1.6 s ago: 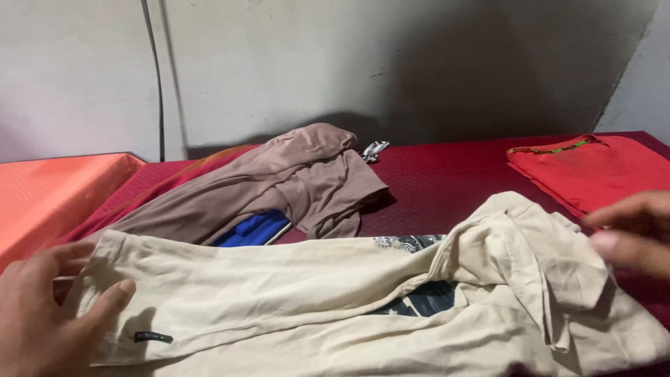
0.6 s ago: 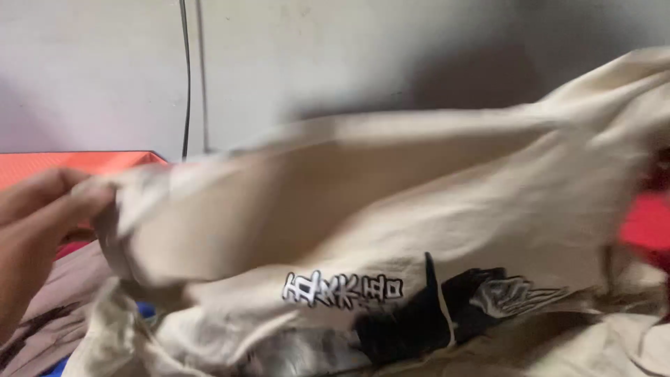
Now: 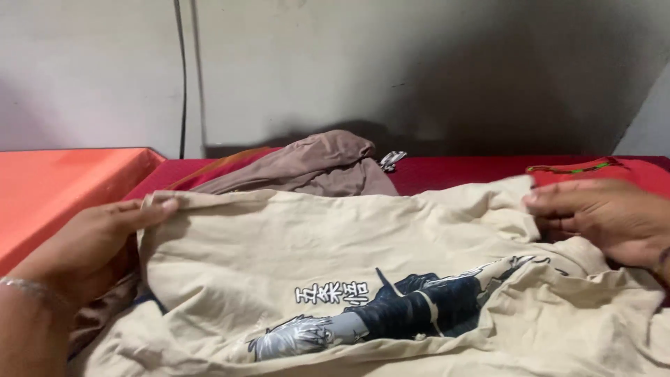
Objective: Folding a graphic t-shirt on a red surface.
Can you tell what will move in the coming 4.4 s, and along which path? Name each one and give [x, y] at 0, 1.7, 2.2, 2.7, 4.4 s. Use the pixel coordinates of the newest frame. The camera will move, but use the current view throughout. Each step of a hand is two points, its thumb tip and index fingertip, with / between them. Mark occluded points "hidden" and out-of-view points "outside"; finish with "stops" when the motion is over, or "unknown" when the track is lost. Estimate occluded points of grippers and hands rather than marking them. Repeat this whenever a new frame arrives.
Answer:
cream graphic t-shirt: [366, 288] [395, 183] [386, 165] [391, 184] [390, 205]
left hand: [173, 207]/[189, 210] [110, 52]/[117, 57] [88, 24]/[105, 38] [118, 91]/[142, 109] [125, 135]/[122, 127]

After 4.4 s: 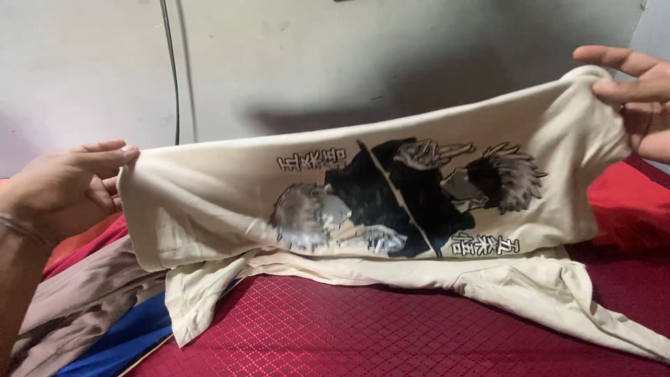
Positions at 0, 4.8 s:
cream graphic t-shirt: [377, 204] [389, 280]
left hand: [129, 148]/[125, 142] [172, 209]/[167, 174]
right hand: [600, 88]/[579, 61] [503, 158]/[501, 160]

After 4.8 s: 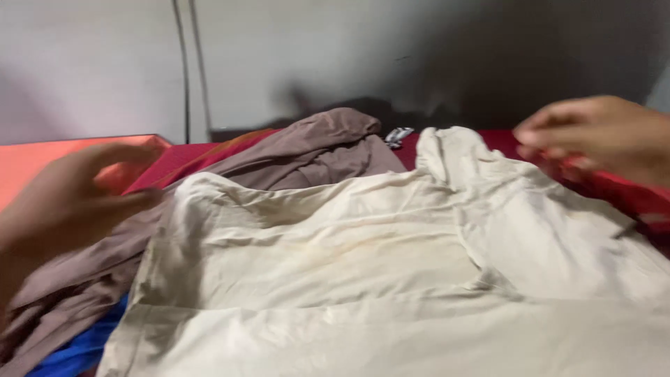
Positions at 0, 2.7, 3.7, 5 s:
left hand: [151, 199]/[144, 157] outside/[614, 370] [263, 313]/[256, 289] [213, 279]/[210, 248]
right hand: [537, 140]/[533, 143] [647, 213]/[664, 205] [541, 314]/[552, 255] [509, 271]/[530, 215]

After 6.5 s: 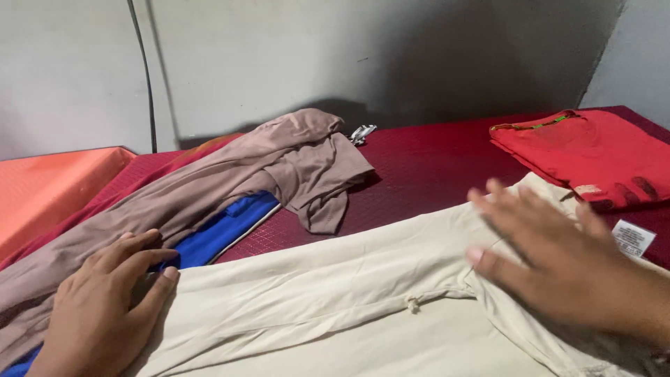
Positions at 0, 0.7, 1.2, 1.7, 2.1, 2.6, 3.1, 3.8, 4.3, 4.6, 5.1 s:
cream graphic t-shirt: [382, 298] [382, 298] [308, 324] [312, 316] [337, 308] [384, 306] [441, 299] [481, 290] [444, 292] [443, 297] [424, 293]
left hand: [167, 275]/[166, 257] [110, 277]/[113, 262] [102, 290]/[101, 258] [102, 305]/[113, 303] [112, 299]/[119, 317] [167, 239]/[196, 260] [248, 239]/[247, 255] [371, 305]/[329, 298] [289, 308]/[266, 277] [335, 294]/[306, 241] [384, 298]/[359, 237]
right hand: [481, 252]/[489, 190] [473, 277]/[477, 225] [481, 281]/[483, 231] [472, 271]/[481, 225] [469, 276]/[482, 234] [476, 278]/[486, 231] [414, 240]/[395, 234] [562, 212]/[545, 196] [509, 244]/[509, 224] [511, 233]/[503, 202] [392, 287]/[385, 225]

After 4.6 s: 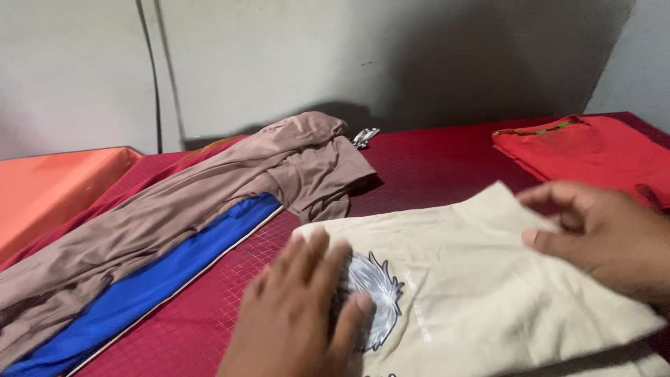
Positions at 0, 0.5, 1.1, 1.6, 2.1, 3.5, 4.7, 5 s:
cream graphic t-shirt: [461, 288] [444, 283] [444, 283] [446, 284] [441, 270] stops
left hand: [357, 283]/[327, 232] [405, 288]/[378, 229] [419, 306]/[355, 232] [318, 232]/[288, 221] [391, 260]/[359, 205] [363, 258]/[367, 222] [383, 242]/[369, 205] [384, 241]/[368, 203]
right hand: [528, 227]/[518, 196] [412, 278]/[404, 218] [427, 284]/[418, 208] [401, 274]/[396, 217] [404, 245]/[400, 196] [362, 228]/[384, 240] [421, 247]/[418, 200] [449, 206]/[458, 179]

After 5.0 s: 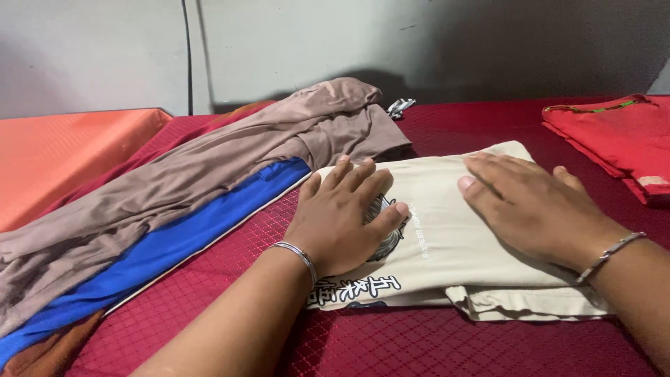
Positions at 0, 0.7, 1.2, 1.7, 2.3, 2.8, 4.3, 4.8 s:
left hand: [403, 210]/[388, 176] [408, 210]/[388, 173] [408, 210]/[391, 171] [402, 208]/[385, 168] [337, 178]/[303, 178] [321, 189]/[286, 158] [388, 199]/[379, 166] [371, 193]/[372, 181]
right hand: [467, 183]/[477, 160] [431, 199]/[430, 163] [424, 205]/[421, 166] [411, 213]/[401, 174] [445, 207]/[452, 166] [431, 210]/[433, 171] [391, 184]/[399, 179] [436, 159]/[441, 158]

